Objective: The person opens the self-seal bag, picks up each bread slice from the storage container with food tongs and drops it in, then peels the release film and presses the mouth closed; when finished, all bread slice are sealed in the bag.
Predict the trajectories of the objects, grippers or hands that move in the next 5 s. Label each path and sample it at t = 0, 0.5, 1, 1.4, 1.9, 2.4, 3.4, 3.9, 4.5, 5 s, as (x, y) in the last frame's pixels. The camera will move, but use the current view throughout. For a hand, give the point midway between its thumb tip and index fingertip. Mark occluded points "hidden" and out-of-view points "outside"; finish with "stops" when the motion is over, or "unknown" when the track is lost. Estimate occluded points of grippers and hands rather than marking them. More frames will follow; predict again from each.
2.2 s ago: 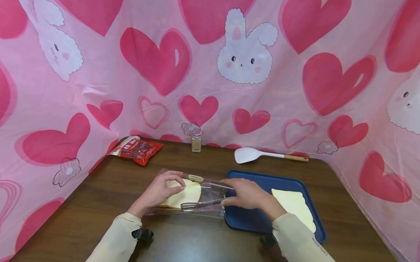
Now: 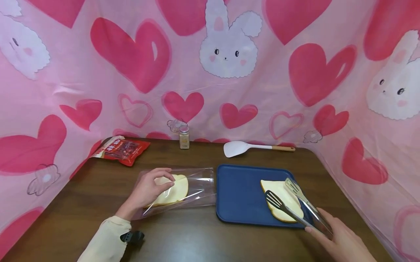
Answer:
metal food tongs: (307, 214) (315, 232) (307, 229) (307, 219) (299, 215) (297, 214) (298, 215) (298, 216) (293, 219) (282, 201)
bread slice: (282, 199) (282, 199) (280, 199) (273, 195) (271, 193) (270, 192) (269, 193) (269, 193) (263, 194) (252, 183)
right hand: (314, 220) (327, 244) (318, 245) (317, 232) (307, 228) (306, 227) (305, 228) (305, 229) (301, 231) (292, 211)

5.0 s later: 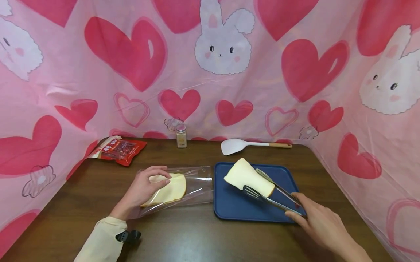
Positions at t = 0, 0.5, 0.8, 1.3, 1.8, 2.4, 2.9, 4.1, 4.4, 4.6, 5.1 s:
metal food tongs: (279, 197) (251, 189) (248, 189) (242, 188) (239, 188) (234, 189) (235, 188) (221, 189) (215, 189) (211, 189) (204, 188)
bread slice: (249, 180) (221, 182) (218, 185) (211, 187) (208, 186) (203, 187) (204, 188) (189, 189) (183, 189) (180, 190) (175, 188)
left hand: (168, 180) (168, 179) (169, 180) (174, 186) (174, 190) (172, 186) (172, 185) (173, 181) stops
right hand: (289, 207) (262, 196) (257, 194) (251, 192) (248, 192) (244, 191) (244, 190) (229, 191) (223, 192) (220, 193) (213, 190)

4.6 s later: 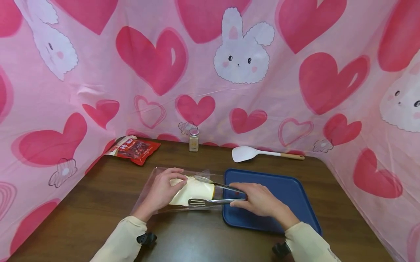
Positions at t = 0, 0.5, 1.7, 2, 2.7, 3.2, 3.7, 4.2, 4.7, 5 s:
metal food tongs: (221, 194) (215, 192) (205, 189) (205, 189) (204, 189) (204, 190) (205, 190) (206, 192) (220, 191) (238, 192)
bread slice: (191, 191) (186, 190) (179, 187) (178, 187) (176, 187) (177, 188) stops
right hand: (230, 198) (223, 194) (212, 191) (212, 191) (211, 190) (211, 191) (212, 192) (216, 192) (229, 193) (248, 197)

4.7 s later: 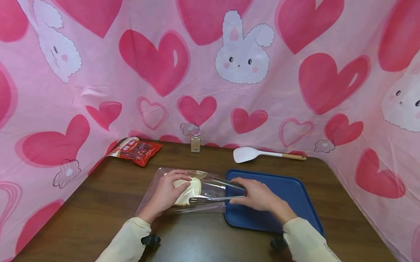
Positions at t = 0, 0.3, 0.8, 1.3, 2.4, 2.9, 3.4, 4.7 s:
metal food tongs: (222, 191) (240, 192) (287, 195) (343, 207) (344, 220) (348, 233) stops
clear self-seal bag: (184, 192) (184, 191) (186, 192) (186, 193) (187, 191) (189, 183) (204, 182) (202, 176)
bread slice: hidden hidden hidden (177, 195) (181, 189) (184, 180) (201, 179) (199, 170)
bread slice: (182, 191) (182, 191) (182, 191) (182, 191) (179, 188) (180, 185) (195, 189) (203, 182)
left hand: (190, 184) (190, 185) (188, 179) (191, 169) (192, 169) (189, 155) (194, 154) (174, 159)
right hand: (231, 193) (249, 197) (298, 203) (358, 222) (355, 233) (332, 200) (242, 190) (234, 166)

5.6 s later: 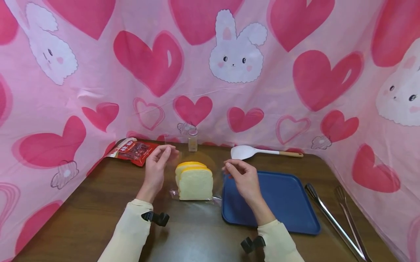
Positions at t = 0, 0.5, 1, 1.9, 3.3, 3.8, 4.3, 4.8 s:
left hand: (171, 148) (174, 143) (172, 140) (175, 144) (182, 152) (183, 155) stops
right hand: (226, 165) (228, 164) (228, 163) (229, 159) (178, 151) (181, 154) stops

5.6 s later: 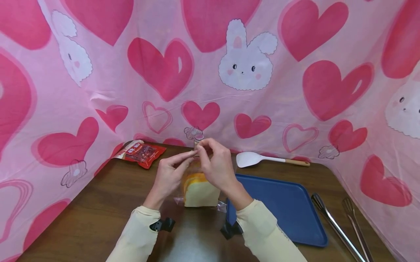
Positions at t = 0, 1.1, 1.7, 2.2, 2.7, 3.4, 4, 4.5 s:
thin clear release film strip: (198, 149) (214, 153) (229, 151) (247, 149) (259, 150) (269, 150) (287, 158) (328, 179)
left hand: (193, 157) (185, 156) (182, 153) (181, 152) (180, 152) stops
right hand: (197, 148) (227, 143) (253, 141) (273, 141) (289, 143) (307, 146) (324, 150) (355, 179)

